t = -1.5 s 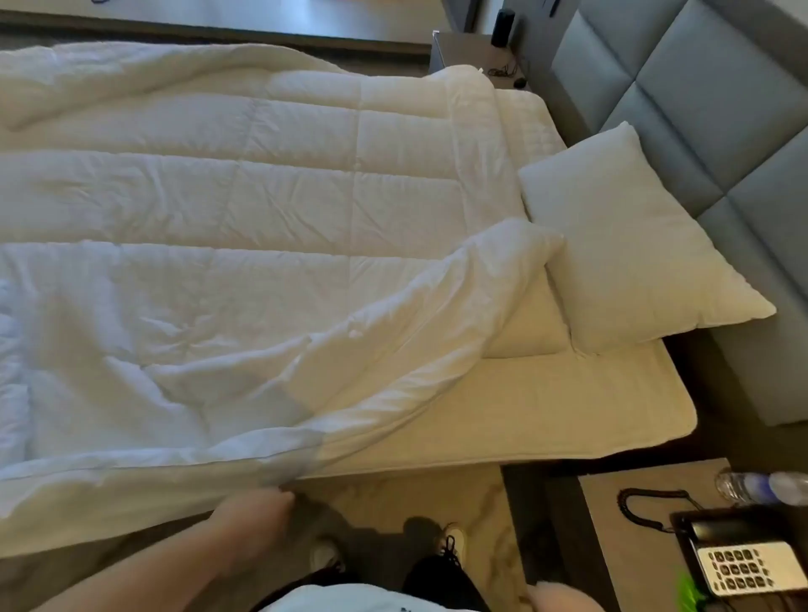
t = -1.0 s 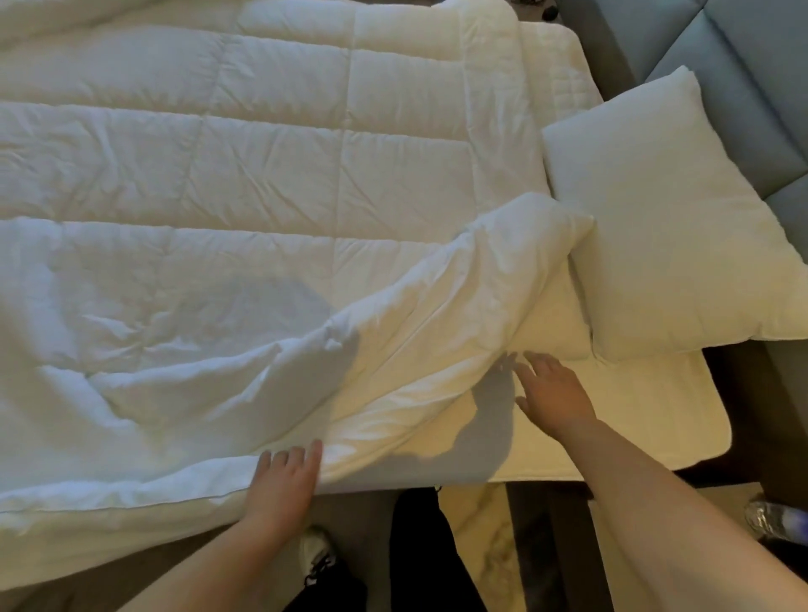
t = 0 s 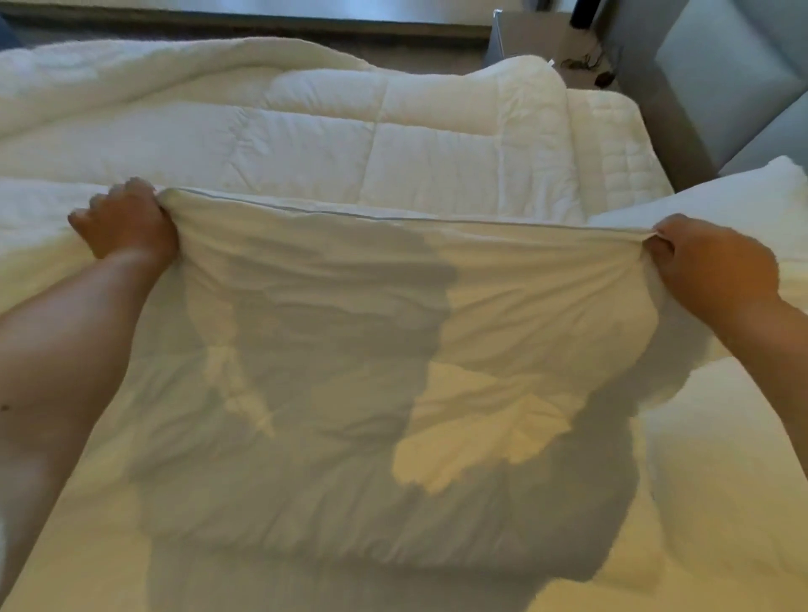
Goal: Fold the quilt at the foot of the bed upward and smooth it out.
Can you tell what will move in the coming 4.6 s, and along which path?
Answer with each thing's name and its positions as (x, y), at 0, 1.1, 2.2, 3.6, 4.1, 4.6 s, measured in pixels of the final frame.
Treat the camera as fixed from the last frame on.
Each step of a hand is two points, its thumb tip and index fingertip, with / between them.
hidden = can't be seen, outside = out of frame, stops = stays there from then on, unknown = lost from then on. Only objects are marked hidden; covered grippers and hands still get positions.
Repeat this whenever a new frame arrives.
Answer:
white quilt: (341, 303) (404, 255) (381, 270) (200, 259) (194, 264) (163, 256)
left hand: (148, 203)/(136, 202) (314, 237)/(298, 229) (332, 232)/(313, 215) (213, 289)/(217, 265) (68, 237)/(68, 241) (46, 223)/(28, 223)
right hand: (657, 234)/(666, 230) (514, 258)/(527, 253) (512, 252)/(528, 242) (273, 288)/(304, 268) (220, 317)/(247, 298) (217, 310)/(247, 298)

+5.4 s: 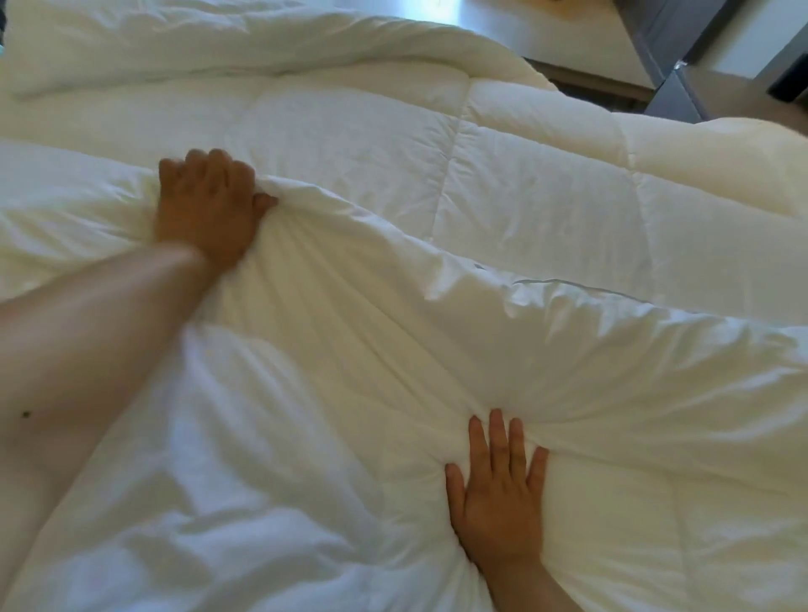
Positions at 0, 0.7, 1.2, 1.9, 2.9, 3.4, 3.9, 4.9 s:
white quilt: (391, 309) (442, 310) (466, 339) (387, 337) (262, 300) (246, 288) (157, 275) (237, 264)
left hand: (268, 198)/(231, 187) (460, 311)/(452, 270) (441, 313)/(428, 262) (282, 379)/(258, 327) (218, 327)/(235, 336) unknown
right hand: (456, 456)/(478, 422) (455, 455)/(474, 416) (510, 385)/(531, 338) (515, 343)/(541, 310) (256, 421)/(285, 388) (277, 419)/(305, 383) (273, 420)/(302, 385) (80, 238)/(140, 187)

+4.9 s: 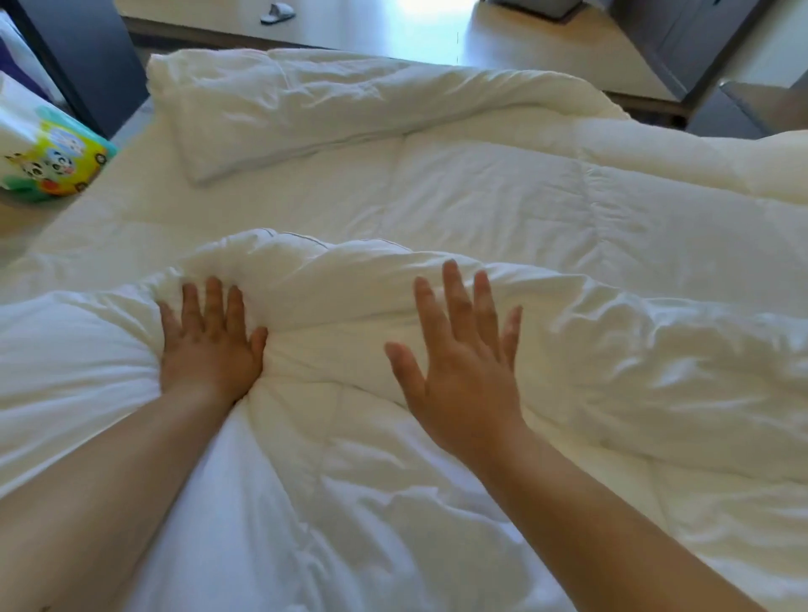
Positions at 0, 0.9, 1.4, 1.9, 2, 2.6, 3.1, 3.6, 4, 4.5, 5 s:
white quilt: (417, 328) (357, 319) (307, 330) (243, 328) (229, 324) (305, 323) (273, 336) (278, 318) (260, 314) (250, 300) (251, 294)
left hand: (258, 327)/(227, 290) (214, 243)/(214, 261) unknown
right hand: (398, 340)/(425, 279) (296, 439)/(343, 401) (304, 437)/(350, 400) (298, 429)/(348, 398) (302, 432)/(349, 398) (304, 426)/(349, 398) (249, 359)/(299, 304) (273, 299)/(298, 262) (278, 304)/(302, 266) (280, 308)/(303, 269) (246, 147)/(251, 182)

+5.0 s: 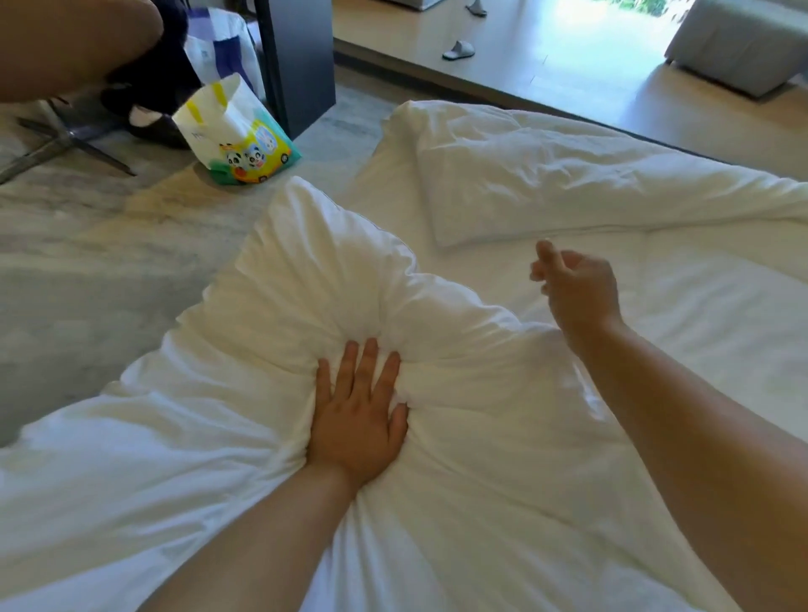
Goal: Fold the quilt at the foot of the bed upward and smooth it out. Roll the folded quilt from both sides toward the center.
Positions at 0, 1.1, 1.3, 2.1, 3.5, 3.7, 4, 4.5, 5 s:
white quilt: (467, 379) (484, 527) hidden outside outside outside outside outside outside
left hand: (398, 408)/(388, 361) (385, 396)/(378, 375) outside/(246, 322) (62, 331)/(84, 327) outside outside outside outside outside
right hand: (543, 242)/(530, 277) (645, 118)/(648, 130) (69, 251)/(93, 254) outside unknown

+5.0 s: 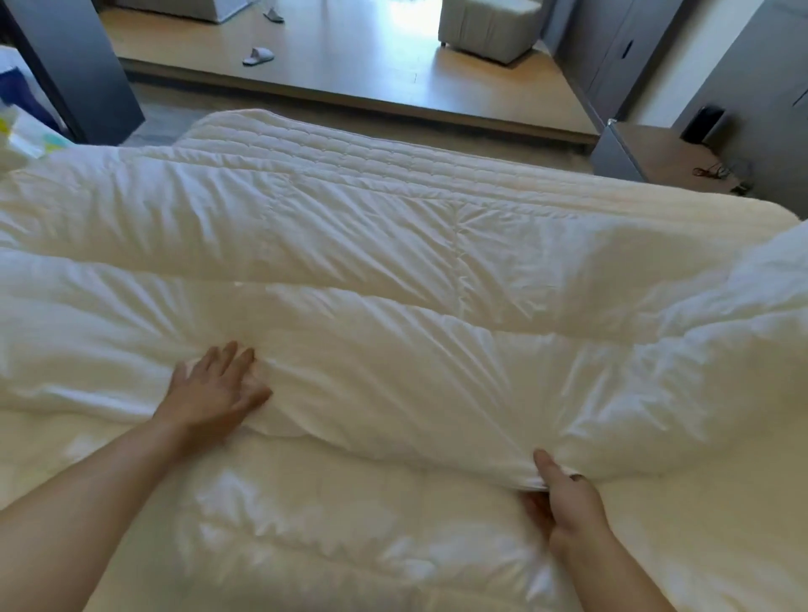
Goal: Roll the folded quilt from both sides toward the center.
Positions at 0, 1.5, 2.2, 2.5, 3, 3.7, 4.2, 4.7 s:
white quilt: (379, 379) (494, 387) (530, 397) (583, 408) (701, 394) (695, 409) (722, 426) (660, 399)
left hand: (270, 391)/(250, 346) (490, 436)/(470, 396) (485, 429)/(471, 395) (570, 394)/(547, 363) (641, 441)/(624, 404) (641, 442)/(617, 407) (660, 398)/(637, 416) (753, 472)/(705, 445)
right hand: (532, 450)/(531, 459) (741, 411)/(702, 414) (755, 487)/(749, 496) outside outside outside outside outside

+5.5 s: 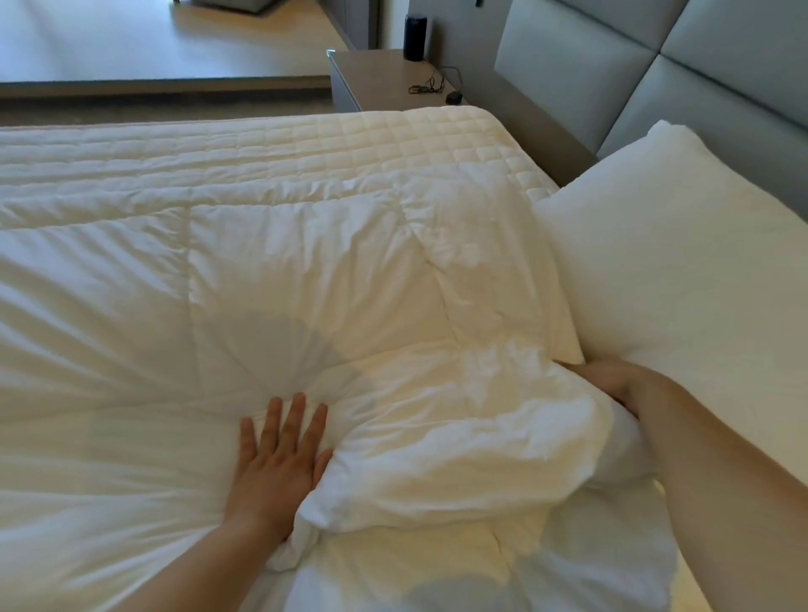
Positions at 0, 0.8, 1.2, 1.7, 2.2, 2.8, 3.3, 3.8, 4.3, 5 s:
white quilt: (290, 379) (176, 446) outside outside outside outside outside outside outside outside
left hand: (323, 444)/(312, 416) (208, 451)/(205, 402) outside/(29, 589) outside outside outside outside outside outside outside
right hand: (537, 370)/(560, 386) (578, 344)/(601, 326) (158, 310)/(193, 273) outside outside outside outside outside outside outside

